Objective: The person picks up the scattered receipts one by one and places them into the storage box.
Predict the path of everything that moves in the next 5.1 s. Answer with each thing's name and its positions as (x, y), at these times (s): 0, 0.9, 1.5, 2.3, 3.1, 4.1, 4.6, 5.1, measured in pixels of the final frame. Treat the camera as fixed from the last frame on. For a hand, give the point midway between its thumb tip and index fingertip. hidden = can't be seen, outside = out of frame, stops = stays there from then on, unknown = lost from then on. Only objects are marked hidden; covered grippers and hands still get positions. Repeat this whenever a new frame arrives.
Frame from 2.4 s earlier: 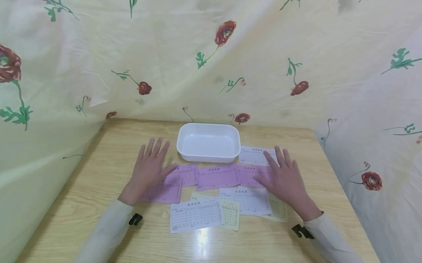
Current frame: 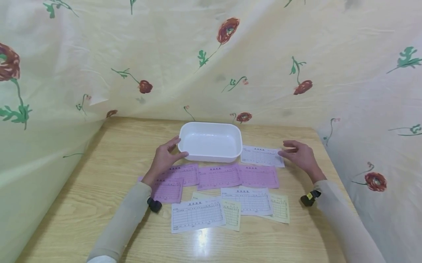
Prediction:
white paper receipt: (262, 156) (262, 156) (263, 156) (269, 153) (275, 136) (254, 124) (237, 125) (224, 128)
right hand: (288, 147) (286, 151) (286, 151) (295, 147) (305, 133) (283, 121) (265, 122) (250, 124)

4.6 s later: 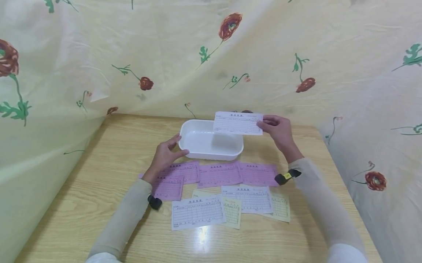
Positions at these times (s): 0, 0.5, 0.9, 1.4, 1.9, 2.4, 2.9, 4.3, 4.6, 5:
white paper receipt: (238, 123) (225, 126) (216, 128) (209, 132) (207, 136) (205, 141) (205, 144) stops
right hand: (266, 121) (252, 122) (243, 123) (234, 126) (230, 129) (226, 132) (229, 131) (257, 151) (255, 158) (251, 164)

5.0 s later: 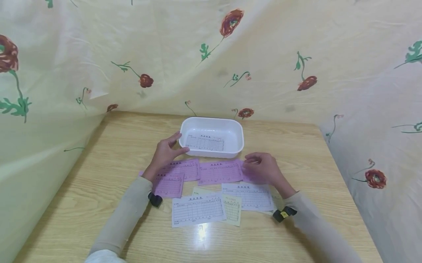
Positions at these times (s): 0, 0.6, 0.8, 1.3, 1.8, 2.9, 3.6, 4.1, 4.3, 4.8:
pink paper receipt: (220, 172) (220, 172) (220, 172) (220, 172) (221, 172) (229, 168) (231, 158) (230, 141) (229, 135) (221, 131)
right hand: (251, 163) (247, 165) (246, 165) (244, 164) (243, 165) (257, 162) (261, 153) (259, 137) (257, 133) (248, 127)

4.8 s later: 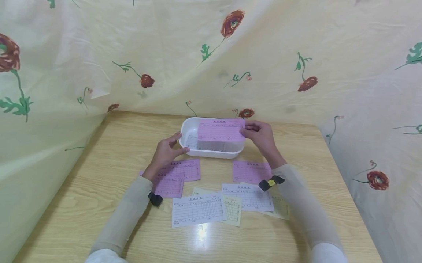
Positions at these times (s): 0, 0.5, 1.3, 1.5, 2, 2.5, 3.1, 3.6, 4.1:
pink paper receipt: (222, 131) (214, 129) (205, 138) (205, 139) (205, 142) stops
right hand: (249, 128) (241, 126) (228, 132) (227, 133) (228, 132) (237, 126) (260, 132) (275, 145) (284, 156)

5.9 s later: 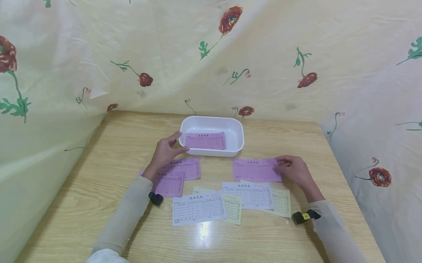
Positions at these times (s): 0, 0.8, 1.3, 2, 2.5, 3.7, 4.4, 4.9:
pink paper receipt: (257, 170) (260, 166) (264, 167) (262, 152) (256, 139) (222, 126) (208, 130) (205, 134)
right hand: (282, 164) (287, 160) (291, 160) (292, 148) (286, 135) (250, 120) (232, 124) (228, 126)

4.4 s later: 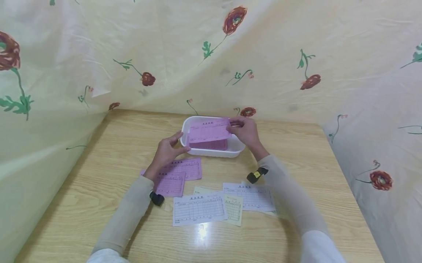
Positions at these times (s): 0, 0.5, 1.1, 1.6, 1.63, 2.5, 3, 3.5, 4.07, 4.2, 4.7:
pink paper receipt: (210, 131) (207, 134) (207, 140) stops
right hand: (234, 125) (229, 127) (230, 126) (241, 123) (242, 123) (274, 149) (283, 170) (279, 183) (278, 188) stops

